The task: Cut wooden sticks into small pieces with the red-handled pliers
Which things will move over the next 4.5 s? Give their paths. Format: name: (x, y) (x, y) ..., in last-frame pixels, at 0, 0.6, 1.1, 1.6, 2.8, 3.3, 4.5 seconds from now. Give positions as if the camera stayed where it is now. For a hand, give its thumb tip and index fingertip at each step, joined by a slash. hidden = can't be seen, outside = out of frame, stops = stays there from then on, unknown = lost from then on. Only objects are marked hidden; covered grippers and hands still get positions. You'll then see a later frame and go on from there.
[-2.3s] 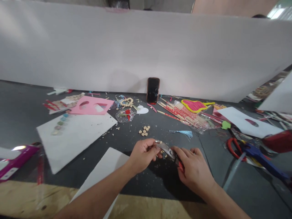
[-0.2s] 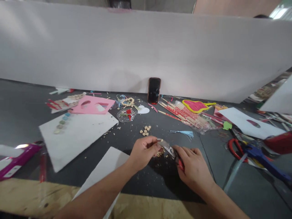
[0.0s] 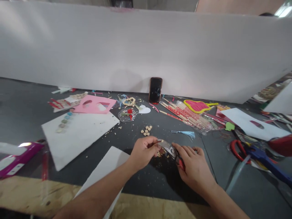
short wooden stick: (160, 141) (160, 142) (160, 140) (159, 143) (160, 144) (160, 144) (162, 147)
left hand: (162, 145)/(163, 148) (164, 146)/(164, 151) (162, 144)/(163, 147) (162, 146)/(164, 151) (165, 146)/(166, 148) (164, 148)/(165, 150) (166, 153)/(168, 152)
right hand: (180, 160)/(172, 145) (183, 165)/(173, 149) (181, 160)/(172, 146) (183, 162)/(173, 147) (178, 161)/(172, 154) (177, 159)/(174, 157) (181, 164)/(176, 154)

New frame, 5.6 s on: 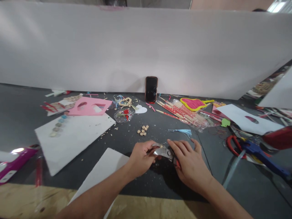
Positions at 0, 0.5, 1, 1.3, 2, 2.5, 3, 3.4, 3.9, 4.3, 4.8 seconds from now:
left hand: (157, 152)/(161, 153) (156, 149)/(160, 148) (157, 149)/(161, 148) (160, 147)/(161, 149) (161, 147)/(164, 153) (163, 149)/(165, 155) (162, 153)/(164, 153) (155, 153)/(163, 157) (158, 154)/(162, 158) (162, 150)/(161, 160) (161, 149)/(164, 155)
right hand: (178, 160)/(167, 142) (174, 158)/(172, 153) (177, 157)/(175, 158) (176, 156)/(169, 152) (171, 158)/(172, 159) (173, 159)/(171, 156) (173, 161)/(166, 146) (174, 162)/(168, 148) (170, 162)/(166, 147) (171, 164)/(165, 149) (173, 161)/(170, 153)

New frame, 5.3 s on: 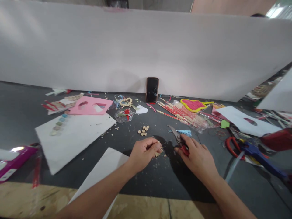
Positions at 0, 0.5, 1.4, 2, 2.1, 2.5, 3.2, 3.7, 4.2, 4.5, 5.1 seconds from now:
red-handled pliers: (181, 144) (186, 143) (178, 144) (178, 144) (178, 144) (186, 148) (196, 132) (172, 147) (169, 150) (168, 150) (171, 154)
short wooden stick: (158, 143) (158, 141) (148, 130) (149, 130) (151, 131) (154, 136) (155, 136) (151, 133) (153, 136) (152, 136) (153, 139)
left hand: (159, 144)/(161, 148) (157, 141)/(160, 144) (148, 130)/(151, 133) (149, 132)/(153, 133) (150, 133)/(155, 132) (155, 137)/(158, 139) (156, 137)/(158, 138) (153, 134)/(155, 138) (154, 137)/(157, 140) (154, 139)/(158, 141) (153, 143)/(157, 144)
right hand: (178, 147)/(181, 136) (189, 135)/(185, 130) (175, 118)/(174, 116) (164, 144)/(160, 146) (175, 144)/(171, 144) (190, 151)/(192, 150) (199, 138)/(194, 135) (181, 158)/(173, 152) (180, 161)/(170, 154) (179, 161)/(169, 155) (172, 161)/(169, 143)

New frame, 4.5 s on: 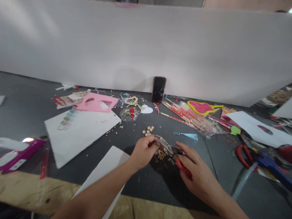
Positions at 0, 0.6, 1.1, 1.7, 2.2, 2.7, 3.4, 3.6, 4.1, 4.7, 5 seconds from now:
red-handled pliers: (175, 155) (179, 160) (183, 165) (181, 166) (183, 165) (182, 163) (179, 160) (181, 162) stops
left hand: (160, 142)/(164, 144) (158, 146)/(163, 147) (161, 149)/(160, 153) (160, 148)/(159, 150) (157, 149)/(156, 147) (160, 149)/(161, 149) (162, 146)/(163, 143) (160, 148)/(160, 143) (160, 149)/(159, 146) (159, 147)/(157, 145) (160, 147)/(162, 147)
right hand: (185, 167)/(175, 160) (177, 167)/(175, 147) (177, 171)/(177, 150) (175, 171)/(176, 154) (178, 170)/(178, 150) (180, 170)/(178, 151) (180, 165)/(177, 150) (178, 169)/(178, 151) (176, 168)/(177, 150) (176, 169)/(177, 151) (180, 168)/(176, 147)

